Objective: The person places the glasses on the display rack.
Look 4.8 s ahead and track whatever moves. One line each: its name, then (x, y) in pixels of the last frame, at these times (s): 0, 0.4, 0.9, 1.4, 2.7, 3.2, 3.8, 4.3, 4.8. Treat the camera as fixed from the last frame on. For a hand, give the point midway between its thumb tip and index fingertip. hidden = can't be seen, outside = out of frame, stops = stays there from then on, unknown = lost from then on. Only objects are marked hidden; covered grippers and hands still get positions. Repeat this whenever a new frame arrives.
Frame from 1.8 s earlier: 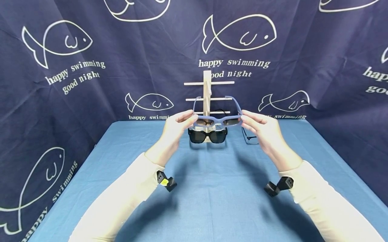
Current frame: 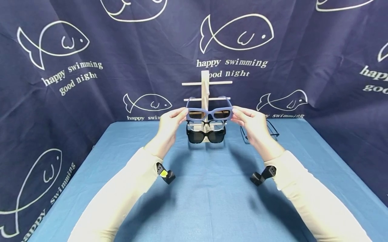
left hand: (191, 109) (191, 108) (190, 106) (190, 105) (188, 105) (185, 108) (186, 116) (192, 122) (196, 127)
right hand: (237, 108) (236, 107) (235, 105) (233, 104) (233, 105) (235, 106) (240, 110) (243, 112) (246, 113)

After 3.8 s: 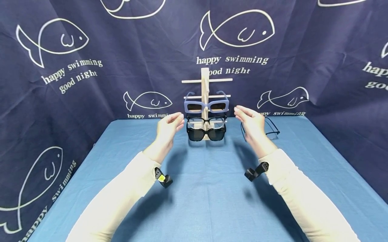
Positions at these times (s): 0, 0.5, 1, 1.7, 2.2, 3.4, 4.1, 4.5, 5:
left hand: (186, 114) (192, 120) (196, 125) (205, 127) (214, 127) (232, 126) (242, 126) (244, 128) (247, 130)
right hand: (240, 108) (244, 110) (247, 111) (253, 114) (256, 116) (268, 119) (277, 121) (285, 120) (287, 122)

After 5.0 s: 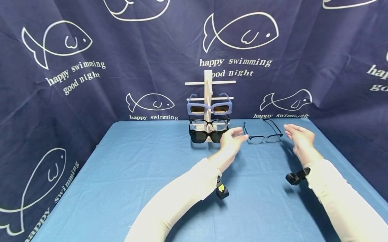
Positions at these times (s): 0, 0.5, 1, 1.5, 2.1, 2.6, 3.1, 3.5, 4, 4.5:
left hand: (250, 132) (250, 134) (249, 135) (249, 134) (251, 137) (256, 138) stops
right hand: (291, 125) (290, 128) (286, 132) (286, 132) (285, 133) (285, 133) (284, 133) (284, 134) (285, 134) (288, 132)

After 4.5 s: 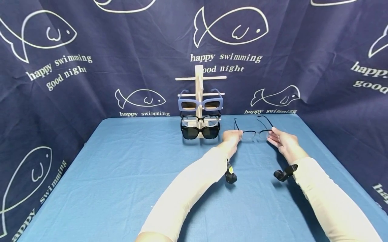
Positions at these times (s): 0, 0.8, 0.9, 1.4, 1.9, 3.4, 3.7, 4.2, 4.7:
thin black half-rim eyeglasses: (256, 132) (257, 129) (257, 129) (259, 128) (261, 127) (265, 122) (267, 120) (268, 116) (271, 113)
left hand: (246, 131) (245, 127) (245, 127) (247, 126) (249, 125) (252, 119) (253, 117) (253, 115) (256, 110)
right hand: (277, 128) (277, 127) (278, 126) (280, 126) (283, 125) (290, 119) (293, 117) (295, 114) (300, 109)

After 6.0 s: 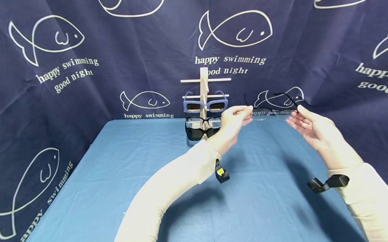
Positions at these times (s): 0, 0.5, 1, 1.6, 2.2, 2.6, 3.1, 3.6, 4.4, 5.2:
thin black half-rim eyeglasses: (275, 112) (271, 110) (267, 110) (270, 105) (268, 99) (264, 94) (259, 92) (246, 89) (227, 84) (211, 82)
left hand: (257, 108) (253, 108) (249, 109) (251, 102) (249, 95) (244, 90) (238, 87) (227, 84) (207, 78) (194, 78)
right hand: (304, 109) (301, 108) (295, 108) (299, 103) (299, 96) (295, 93) (290, 90) (276, 87) (254, 80) (236, 78)

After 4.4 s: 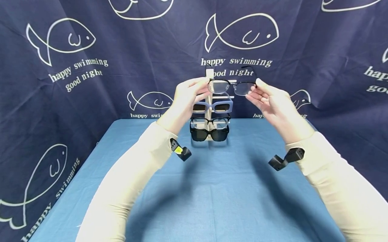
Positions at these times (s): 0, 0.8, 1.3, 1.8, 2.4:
thin black half-rim eyeglasses: (232, 85) (217, 83) (215, 85) (213, 88) (212, 90)
left hand: (213, 79) (200, 79) (197, 81) (196, 85) (195, 88)
right hand: (260, 81) (242, 80) (239, 83) (237, 86) (236, 87)

